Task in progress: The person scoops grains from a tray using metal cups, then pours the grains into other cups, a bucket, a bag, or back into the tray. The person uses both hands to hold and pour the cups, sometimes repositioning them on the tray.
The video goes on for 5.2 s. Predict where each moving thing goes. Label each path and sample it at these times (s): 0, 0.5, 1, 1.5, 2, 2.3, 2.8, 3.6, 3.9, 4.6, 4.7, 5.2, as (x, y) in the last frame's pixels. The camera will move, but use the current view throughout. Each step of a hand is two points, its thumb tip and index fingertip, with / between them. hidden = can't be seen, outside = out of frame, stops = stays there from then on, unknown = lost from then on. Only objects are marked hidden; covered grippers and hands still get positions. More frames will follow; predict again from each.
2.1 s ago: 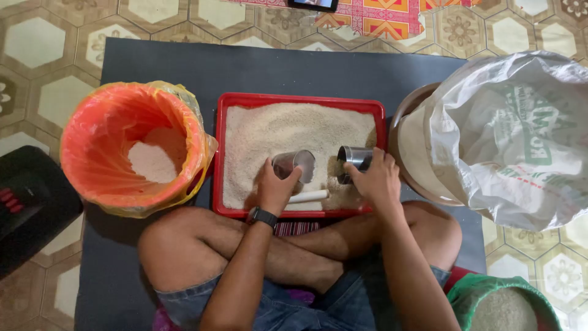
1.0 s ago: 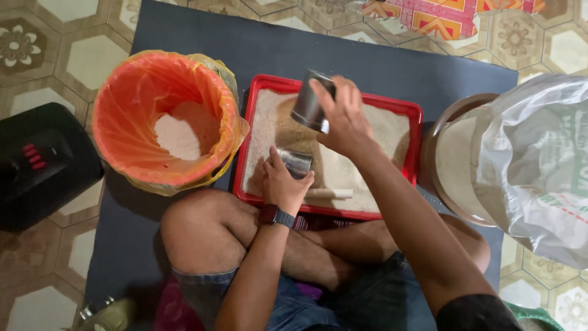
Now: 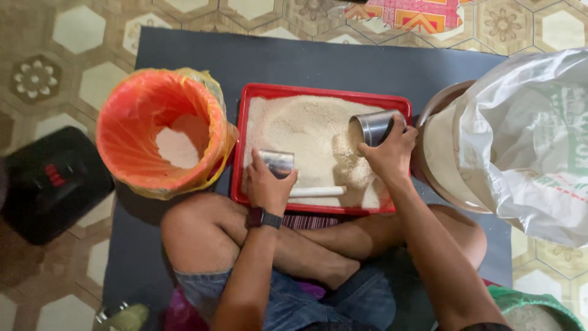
small steel cup: (277, 164) (290, 160) (299, 152) (311, 137) (334, 147) (325, 150) stops
large steel cup: (377, 128) (345, 145) (331, 152) (347, 139) (398, 131) (381, 137) (377, 137) stops
left hand: (296, 175)/(254, 150) (304, 173)/(270, 144) (322, 159)/(279, 144) (304, 145)/(300, 137) (336, 174)/(337, 161) (322, 168)/(324, 167) (306, 213)/(309, 195) (297, 201)/(307, 190) (297, 196)/(307, 185) (293, 196)/(305, 181) stops
right hand: (361, 148)/(394, 115) (329, 172)/(359, 137) (317, 168)/(349, 145) (354, 151)/(364, 140) (402, 152)/(414, 134) (380, 156)/(417, 132) (358, 159)/(407, 134) (353, 165)/(404, 133) (353, 166)/(403, 133) (352, 167)/(402, 134) stops

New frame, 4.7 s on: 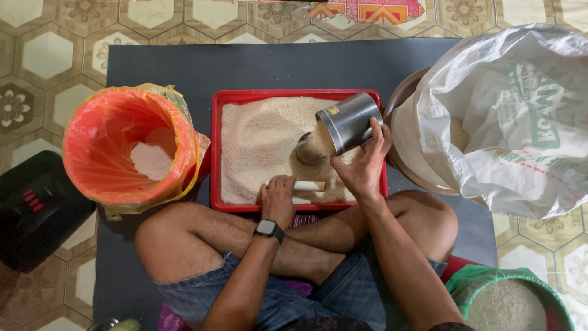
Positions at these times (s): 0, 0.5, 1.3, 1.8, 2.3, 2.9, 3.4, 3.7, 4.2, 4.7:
large steel cup: (349, 122) (349, 121) (349, 120) (346, 121) (345, 122) (379, 134) (370, 142) (372, 139) stops
white leveling stick: (301, 186) (301, 186) (302, 186) (303, 186) (302, 185) (299, 167) (306, 124) (313, 134) (312, 129) (311, 180)
left hand: (286, 193)/(296, 178) (284, 193)/(297, 178) (287, 195)/(298, 179) (286, 196)/(298, 178) (286, 195)/(297, 177) (285, 187)/(288, 166) (296, 145)/(297, 125) (295, 156)/(302, 134) (290, 146)/(302, 128) (298, 185)/(310, 175)
right hand: (331, 156)/(372, 117) (331, 156)/(370, 119) (332, 155)/(369, 117) (332, 158)/(365, 120) (335, 155)/(363, 120) (356, 164)/(404, 129) (355, 163)/(398, 136) (358, 160)/(400, 134) (359, 158)/(403, 135) (361, 159)/(405, 136)

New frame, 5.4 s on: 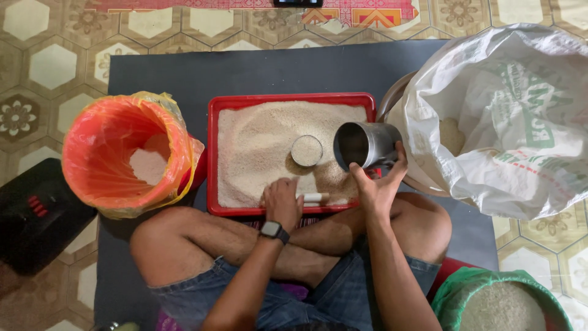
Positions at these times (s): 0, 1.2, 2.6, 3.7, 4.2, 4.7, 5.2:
small steel cup: (307, 151) (180, 139) (110, 142) (125, 142) (224, 151) (264, 174) (266, 166)
large steel cup: (367, 145) (361, 148) (360, 148) (361, 145) (358, 150) (359, 156) (356, 157)
left hand: (301, 195)/(295, 181) (195, 132)/(130, 116) (60, 142)/(85, 128) (92, 139)/(79, 134) (219, 135)/(192, 126) (263, 157)/(243, 164) (283, 182)/(248, 154)
right hand: (353, 166)/(399, 144) (352, 164)/(394, 143) (351, 166)/(391, 146) (360, 162)/(395, 146) (336, 170)/(379, 142) (338, 177)/(370, 143) (335, 178)/(370, 144)

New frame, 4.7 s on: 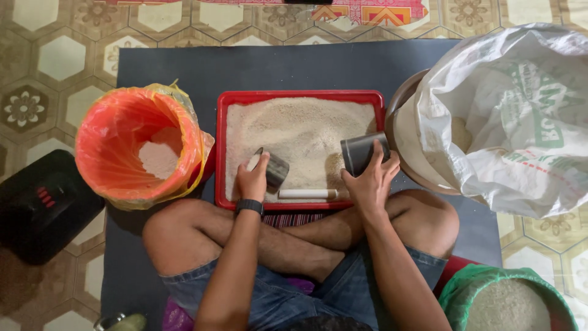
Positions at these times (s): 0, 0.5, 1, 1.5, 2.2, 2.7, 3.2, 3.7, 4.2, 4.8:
small steel cup: (270, 170) (271, 162) (282, 160) (282, 147) (262, 155) (267, 138) (310, 138) stops
large steel cup: (365, 154) (361, 155) (324, 158) (337, 145) (305, 147) (328, 143) (353, 128) (354, 124) stops
left hand: (270, 153)/(249, 160) (289, 178)/(255, 149) (298, 175)/(268, 148) (292, 152)/(266, 148) (289, 167)/(250, 152) (268, 146)/(259, 133) (315, 158)/(321, 153) (315, 178)/(316, 156) stops
right hand: (344, 175)/(376, 141) (340, 176)/(376, 142) (307, 180)/(338, 146) (334, 155)/(362, 139) (290, 171)/(315, 134) (338, 151)/(345, 145) (354, 146)/(384, 127) (345, 146)/(391, 117) (337, 151)/(380, 118) (334, 150)/(378, 117)

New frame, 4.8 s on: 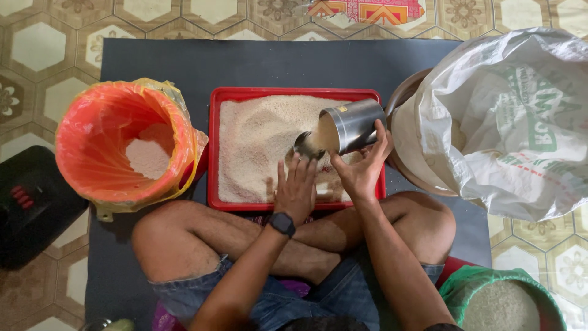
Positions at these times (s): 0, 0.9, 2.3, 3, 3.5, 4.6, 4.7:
large steel cup: (352, 126) (351, 123) (347, 118) (347, 118) (346, 117) (355, 123) (364, 135)
white leveling stick: (321, 195) (321, 195) (321, 195) (321, 195) (311, 188) (306, 164) (299, 154)
left hand: (310, 181)/(314, 159) (295, 208)/(301, 201) (297, 202)/(301, 201) (302, 207)/(302, 199) (305, 194)/(302, 184) (296, 177)/(293, 165) (290, 172)/(287, 157)
right hand: (333, 153)/(378, 122) (333, 153)/(374, 117) (330, 149)/(369, 110) (330, 150)/(368, 110) (329, 151)/(363, 110) (342, 155)/(368, 114) (347, 166)/(378, 125)

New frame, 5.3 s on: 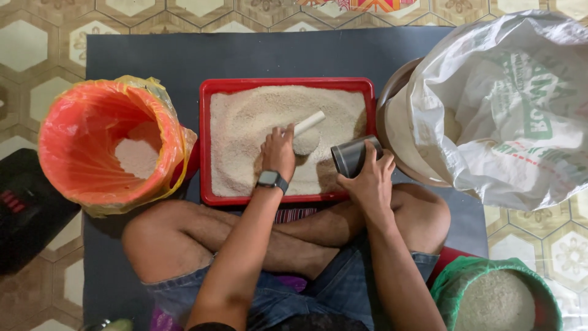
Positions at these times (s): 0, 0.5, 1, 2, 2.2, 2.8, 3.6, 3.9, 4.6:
small steel cup: (305, 141) (305, 141) (305, 141) (270, 129) (207, 119) (100, 136) (81, 129) (75, 129) (72, 130)
white leveling stick: (305, 125) (301, 188) stops
left hand: (287, 143)/(292, 125) (283, 192)/(293, 182) (289, 186)/(292, 181) (292, 137)/(247, 104) (233, 124)/(162, 96) (76, 134)/(39, 127) (25, 133)/(52, 112) (15, 133)/(48, 111) (7, 136)/(44, 111)

